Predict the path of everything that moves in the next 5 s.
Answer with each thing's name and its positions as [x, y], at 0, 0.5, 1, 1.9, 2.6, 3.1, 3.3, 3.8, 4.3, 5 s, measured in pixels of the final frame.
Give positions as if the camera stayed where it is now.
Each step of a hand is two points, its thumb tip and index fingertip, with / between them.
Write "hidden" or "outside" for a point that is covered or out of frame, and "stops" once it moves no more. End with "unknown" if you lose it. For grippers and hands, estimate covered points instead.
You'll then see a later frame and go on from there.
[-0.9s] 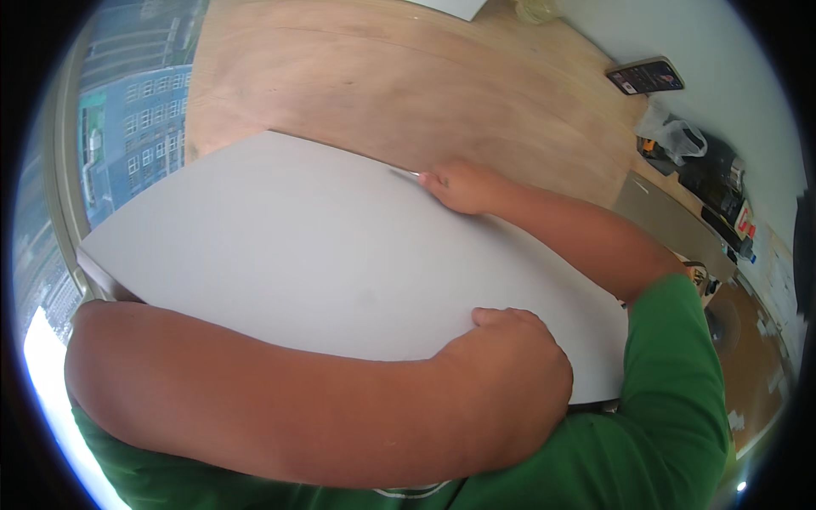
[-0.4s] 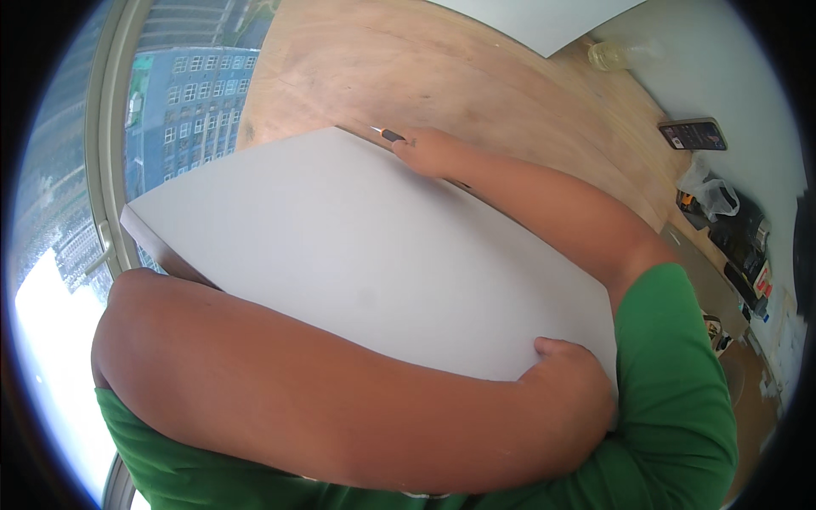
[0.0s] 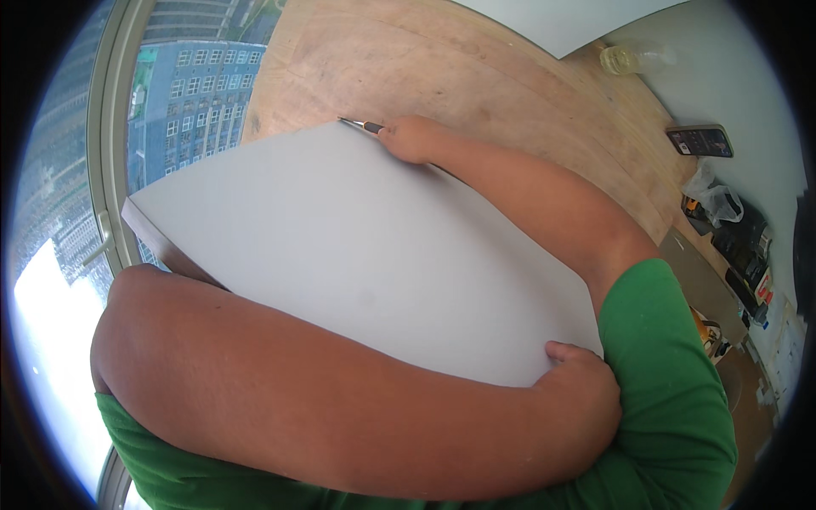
black and orange utility knife: [377, 129] [388, 139] [519, 209] [424, 153] [384, 130] [364, 127] [379, 136] [479, 191] [543, 235] [572, 244]
left hand: [543, 463]/[568, 427] [523, 471]/[561, 429] [532, 443]/[562, 403] [512, 471]/[549, 431] [522, 468]/[553, 430] [527, 466]/[557, 430] [537, 470]/[563, 428] [513, 471]/[559, 429] [516, 459]/[545, 428] [534, 438]/[549, 397]
right hand: [380, 132]/[391, 141] [392, 144]/[405, 153] [509, 193]/[512, 208] [405, 127]/[406, 155] [385, 132]/[400, 141] [365, 129]/[384, 142] [380, 135]/[402, 153] [481, 197]/[493, 206] [545, 242]/[557, 253] [569, 246]/[570, 244]

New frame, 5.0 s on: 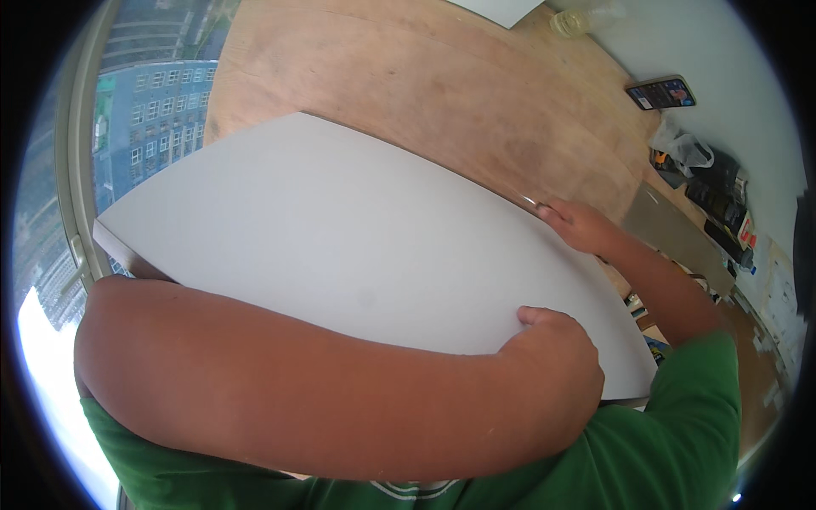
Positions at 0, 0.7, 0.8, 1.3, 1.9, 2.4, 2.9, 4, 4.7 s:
black and orange utility knife: [543, 208] [328, 117] [324, 117] [376, 136] [329, 118] [395, 143] [475, 183] [547, 138] [552, 145]
thin brown edge strip: hidden hidden hidden hidden hidden [346, 126] [346, 126] [346, 126] [455, 161]
left hand: [536, 403]/[545, 358] [542, 431]/[556, 392] [544, 433]/[560, 392] [520, 439]/[558, 394] [532, 436]/[553, 393] [515, 446]/[552, 396] [524, 418]/[559, 366] [541, 418]/[552, 357] [544, 420]/[553, 359]
right hand: [541, 209]/[542, 208] [326, 119]/[346, 128] [324, 118]/[343, 127] [373, 136]/[391, 146] [324, 118]/[345, 129] [393, 147]/[407, 155] [475, 187]/[489, 197] [541, 145]/[553, 128] [541, 210]/[543, 202]

